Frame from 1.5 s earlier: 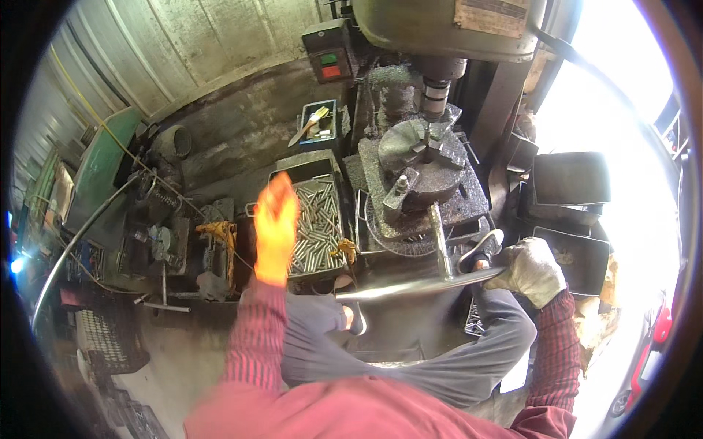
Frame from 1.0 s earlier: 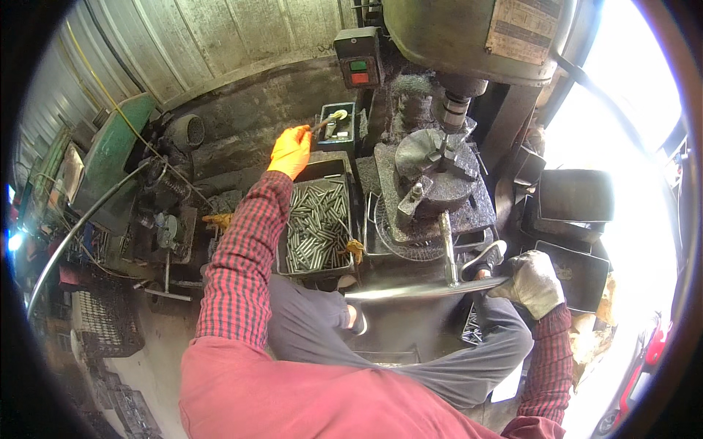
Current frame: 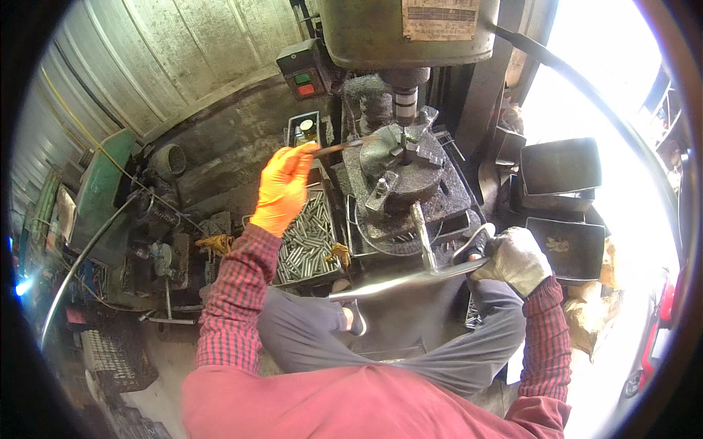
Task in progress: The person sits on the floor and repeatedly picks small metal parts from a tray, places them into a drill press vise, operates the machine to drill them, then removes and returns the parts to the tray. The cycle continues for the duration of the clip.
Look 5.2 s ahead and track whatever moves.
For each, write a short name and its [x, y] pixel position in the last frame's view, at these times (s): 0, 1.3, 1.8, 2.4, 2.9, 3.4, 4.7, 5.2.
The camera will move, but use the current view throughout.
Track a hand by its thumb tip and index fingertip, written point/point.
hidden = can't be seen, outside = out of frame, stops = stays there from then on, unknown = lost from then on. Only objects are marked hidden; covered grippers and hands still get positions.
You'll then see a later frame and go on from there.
small wooden-handled brush: [338, 147] [293, 135] stops
long drill press feed lever: [628, 137] hidden hidden [608, 190] [603, 192] [596, 195] [586, 191] [602, 200]
left hand: [310, 159]/[315, 150] [281, 159]/[258, 153] [264, 212]/[253, 217] [285, 218]/[281, 221] [287, 219]/[284, 222] [287, 221]/[281, 222] [290, 220]/[286, 223] [291, 219]/[287, 221]

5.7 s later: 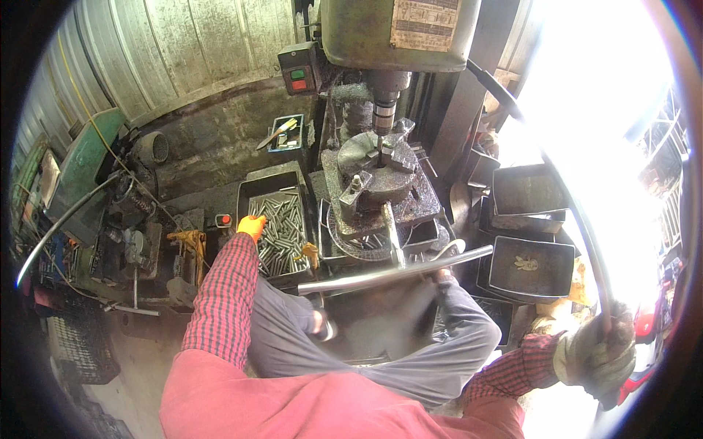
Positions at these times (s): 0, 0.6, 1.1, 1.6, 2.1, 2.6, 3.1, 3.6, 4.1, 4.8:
steel T-handle chuck key: [399, 273] [399, 273] [399, 273] [399, 273] [399, 273] [398, 272] [399, 273] [403, 271] [386, 264] [395, 274]
long drill press feed lever: [569, 192] [576, 185] [583, 179] [594, 179] [598, 162] [609, 151] stops
small cylindrical metal part: [380, 160] [380, 160] [380, 160] [380, 160] [380, 160] [380, 160] [380, 160] [380, 160] [378, 143] [379, 143]
left hand: [264, 218]/[261, 221] [265, 217]/[260, 221] [264, 217]/[261, 220] [264, 217]/[262, 220] [261, 200]/[261, 202] [348, 298]/[345, 272] [354, 291]/[355, 288] [344, 170]/[343, 165] [377, 150]/[373, 146] [375, 144]/[376, 146]
right hand: [623, 305]/[617, 334] [640, 300]/[630, 325] [648, 293]/[639, 325] [656, 278]/[657, 300] [667, 273]/[675, 273] [543, 224]/[530, 212] [516, 208]/[491, 207] [499, 234]/[463, 216] [345, 295]/[347, 259] [391, 286]/[397, 260]

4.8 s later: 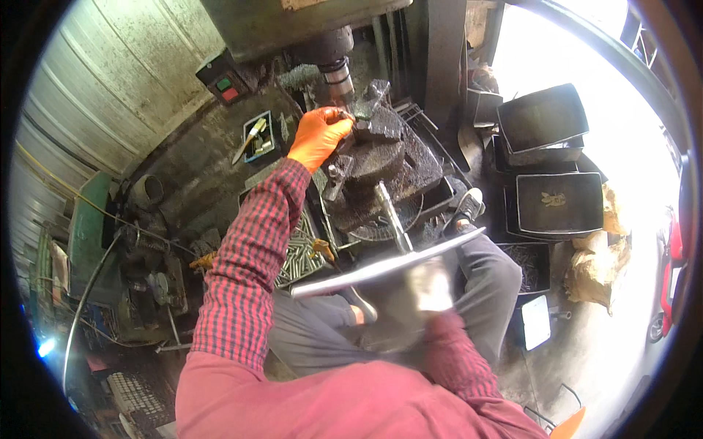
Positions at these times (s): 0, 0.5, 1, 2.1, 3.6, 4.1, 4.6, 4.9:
small cylindrical metal part: [351, 119] [310, 164] [315, 176] hidden hidden hidden hidden hidden
left hand: [349, 120]/[351, 121] [310, 166]/[306, 156] [316, 187]/[319, 173] [293, 233]/[289, 229] [357, 123]/[353, 122] [358, 122]/[356, 122] stops
right hand: [408, 268]/[408, 239] [462, 259]/[482, 225] [467, 263]/[486, 232] [495, 251]/[509, 230] [459, 296]/[467, 256] [359, 251]/[341, 256] [370, 265]/[374, 251] [404, 276]/[418, 196]

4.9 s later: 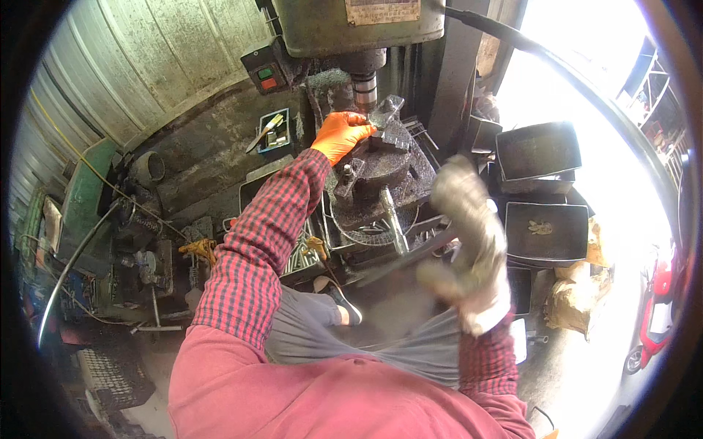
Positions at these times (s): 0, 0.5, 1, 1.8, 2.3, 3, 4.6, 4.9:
small wooden-handled brush: [265, 132] [265, 132] [265, 132] [260, 122] [268, 130] [345, 129] [270, 134] [270, 134]
long drill press feed lever: [621, 110] [621, 110] [621, 110] [621, 110] [621, 110] [621, 110] hidden [583, 140]
small cylindrical metal part: [370, 123] [371, 141] stops
left hand: [374, 129]/[372, 128] [285, 233]/[297, 228] [282, 253]/[315, 236] [248, 133]/[248, 132] [253, 131]/[251, 137] [315, 140]/[318, 136] [238, 224]/[242, 232] [238, 229]/[243, 238]
right hand: [410, 263]/[429, 194] [450, 221]/[465, 215] [447, 243]/[467, 232] [446, 246]/[462, 242] [450, 251]/[461, 240] [453, 252]/[463, 240] unknown

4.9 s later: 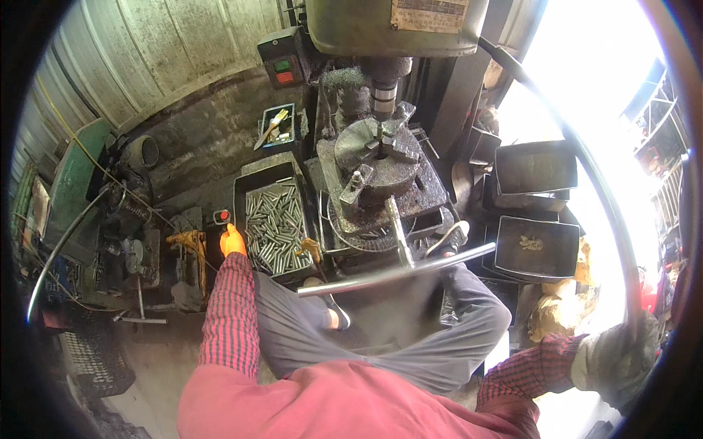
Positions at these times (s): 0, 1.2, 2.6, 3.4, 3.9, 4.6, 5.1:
long drill press feed lever: [593, 170] [575, 174] [576, 179] [586, 172] [591, 167] [602, 166] [611, 160]
right hand: [656, 320]/[652, 344] [622, 371]/[607, 374] [630, 318]/[617, 343] [638, 319]/[624, 342] [646, 310]/[637, 339] [668, 302]/[667, 312] unknown

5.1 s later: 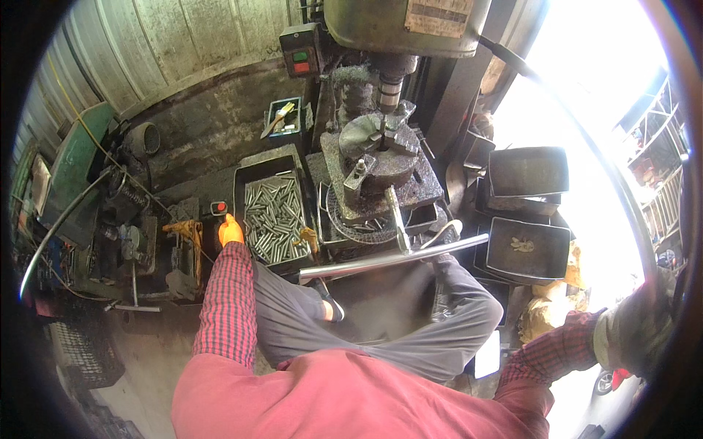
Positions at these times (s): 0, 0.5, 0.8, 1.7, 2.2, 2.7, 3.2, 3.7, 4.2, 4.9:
steel T-handle chuck key: [403, 257] [403, 257] [403, 256] [404, 256] [408, 240] [406, 257] [401, 257] stops
long drill press feed lever: [598, 156] [607, 151] [613, 148] stops
small cylindrical metal part: [382, 142] [382, 142] [382, 142] [382, 142] [380, 125] [381, 123] [371, 117] [349, 107] [363, 108] [379, 125]
left hand: [228, 213]/[234, 225] [248, 190]/[250, 185] [348, 282]/[348, 248] [360, 248]/[354, 222] [386, 130]/[379, 131] [384, 130]/[380, 134] [368, 117]/[370, 116] [344, 115]/[343, 112] [368, 112]/[369, 112] [381, 132]/[377, 128]

